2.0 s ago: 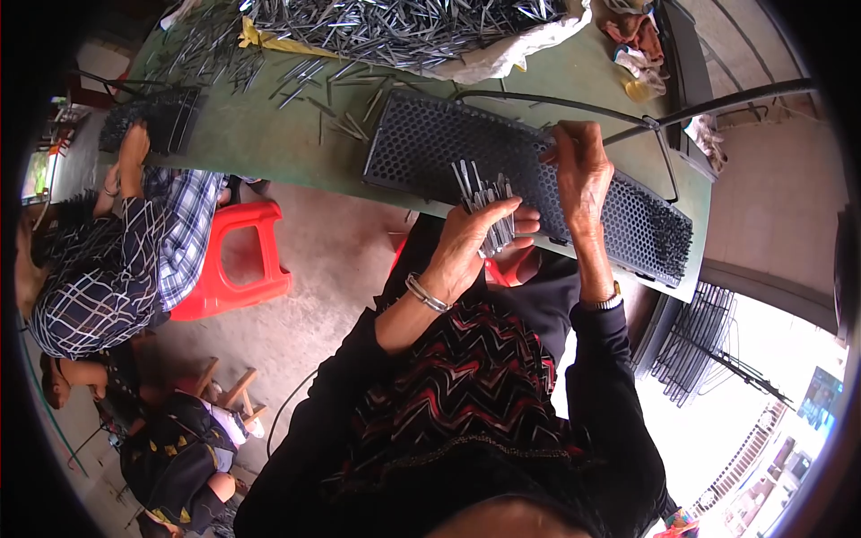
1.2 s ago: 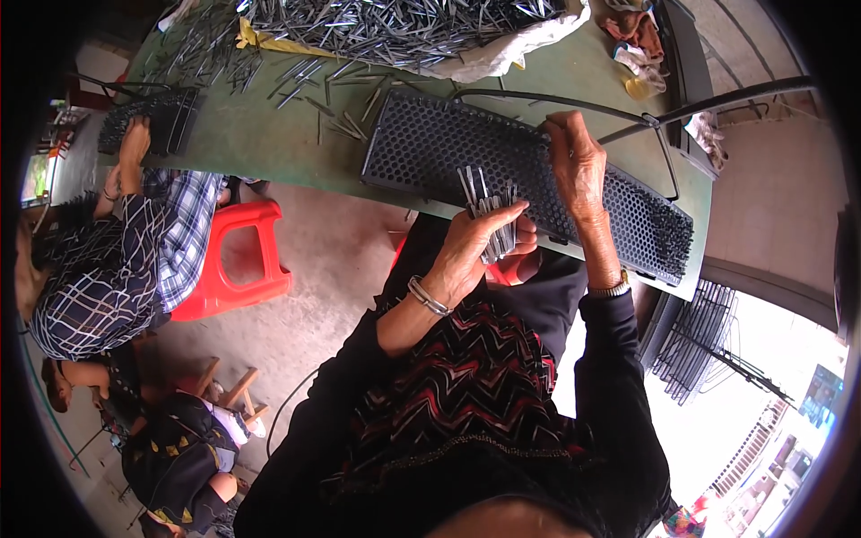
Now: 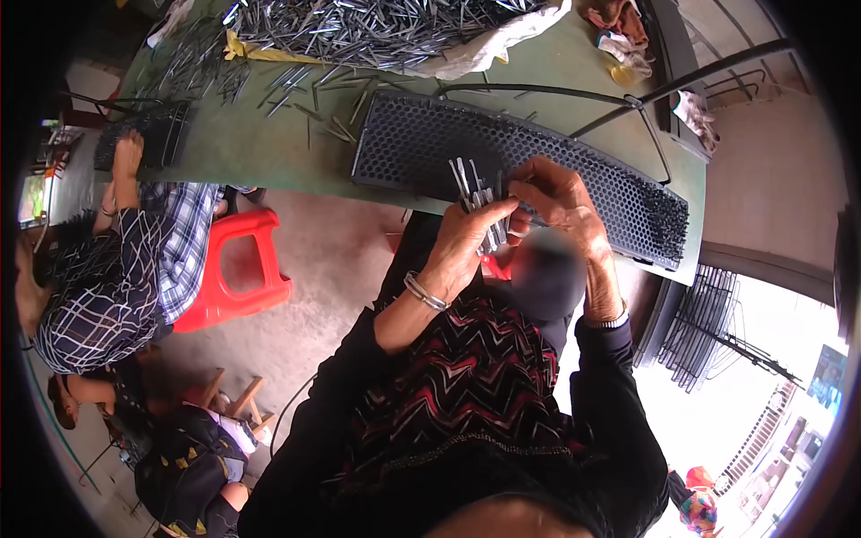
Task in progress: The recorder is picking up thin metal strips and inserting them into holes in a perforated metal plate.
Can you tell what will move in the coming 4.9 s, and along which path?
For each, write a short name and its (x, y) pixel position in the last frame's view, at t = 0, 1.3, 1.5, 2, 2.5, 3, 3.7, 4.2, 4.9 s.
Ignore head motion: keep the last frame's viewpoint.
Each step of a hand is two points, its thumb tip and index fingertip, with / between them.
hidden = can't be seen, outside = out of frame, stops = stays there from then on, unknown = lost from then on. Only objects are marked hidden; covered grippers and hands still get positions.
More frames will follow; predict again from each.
bundle of thin metal strips: (482, 208) (482, 208) (487, 206) (482, 210) (494, 205) (497, 207) stops
right hand: (515, 186)/(513, 181) (543, 136)/(545, 131) (537, 142)/(544, 134) (571, 139)/(571, 139) (545, 144)/(546, 136) (551, 186)/(547, 183) (558, 135)/(562, 131) (540, 184)/(537, 183) (555, 142)/(560, 139)

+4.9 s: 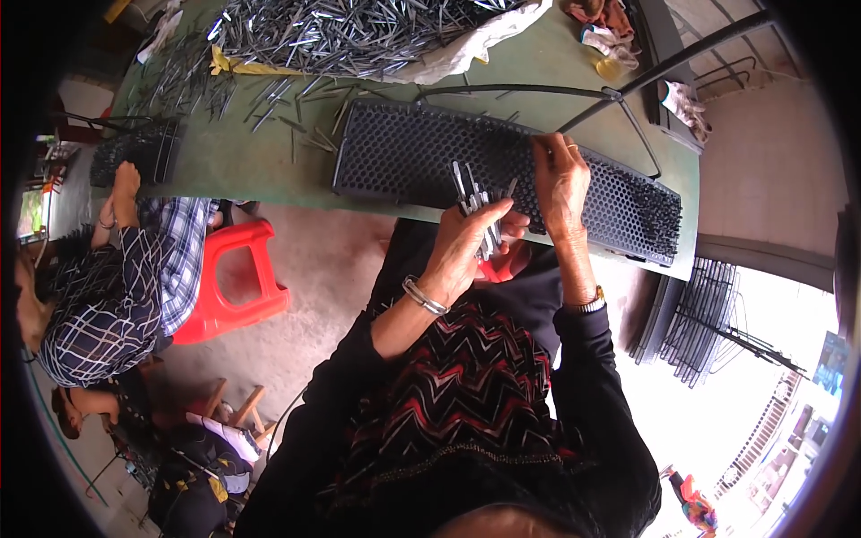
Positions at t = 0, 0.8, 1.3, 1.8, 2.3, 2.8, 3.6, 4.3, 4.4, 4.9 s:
bundle of thin metal strips: (480, 213) (488, 214) (490, 211) (498, 212) (505, 211) (514, 219) (523, 225) stops
left hand: (507, 201)/(511, 205) (515, 202)/(518, 210) (518, 202)/(521, 213) (523, 196)/(526, 204) (535, 207)/(532, 221) (545, 222)/(538, 233) (550, 227)/(540, 241) (553, 223)/(542, 240) (560, 223)/(546, 244) (561, 227)/(545, 247)
right hand: (537, 139)/(541, 135) (564, 140)/(566, 137) (535, 183)/(539, 175) (578, 152)/(580, 151) (548, 149)/(554, 140) (561, 170)/(561, 169) (562, 146)/(567, 143) (574, 163)/(574, 164) (591, 153)/(591, 152) (569, 154)/(571, 150)

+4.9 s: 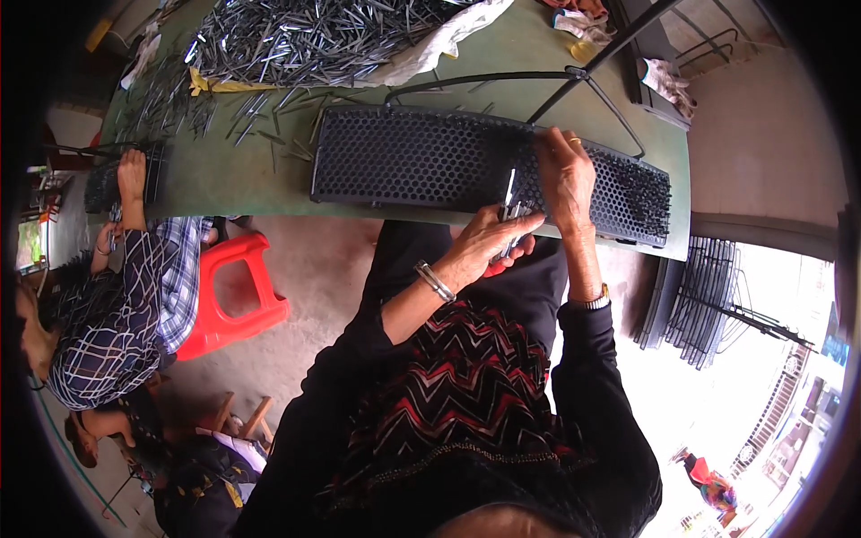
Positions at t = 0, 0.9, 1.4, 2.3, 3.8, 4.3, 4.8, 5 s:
bundle of thin metal strips: (509, 218) (477, 224) (506, 228) (525, 229) (510, 217) stops
left hand: (542, 216)/(529, 238) (503, 221)/(504, 231) (533, 230)/(527, 242) (555, 240)/(542, 248) (531, 199)/(536, 201) (533, 202)/(534, 205) stops
right hand: (546, 141)/(548, 137) (524, 225)/(517, 206) (585, 153)/(583, 147) (544, 183)/(539, 179) (589, 148)/(587, 146) (582, 143)/(581, 138) (558, 162)/(562, 162) (544, 195)/(540, 198)

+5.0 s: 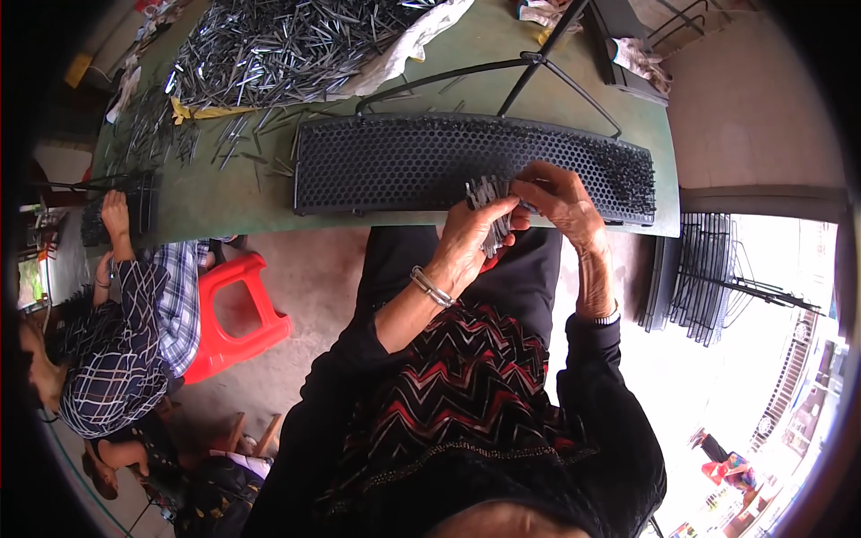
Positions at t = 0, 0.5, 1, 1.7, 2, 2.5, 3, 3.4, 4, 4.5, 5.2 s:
bundle of thin metal strips: (491, 213) (488, 207) (493, 215) (500, 220) (497, 212) (499, 213) (502, 207) (499, 193) (503, 200) (504, 205) (506, 223)
left hand: (513, 196)/(515, 197) (511, 189)/(516, 192) (511, 195)/(514, 199) (520, 204)/(525, 207) (519, 198)/(520, 205) (522, 198)/(525, 202) (524, 190)/(526, 196) (517, 178)/(525, 177) (527, 191)/(531, 190) (527, 200)/(531, 201) (524, 211)/(531, 218)
right hand: (520, 185)/(518, 189) (521, 181)/(523, 188) (571, 137)/(570, 136) (557, 126)/(557, 121) (550, 138)/(551, 128) (536, 192)/(532, 190) (586, 148)/(585, 142) (535, 215)/(535, 197) (549, 191)/(548, 188) (539, 191)/(538, 194) (576, 131)/(574, 126)

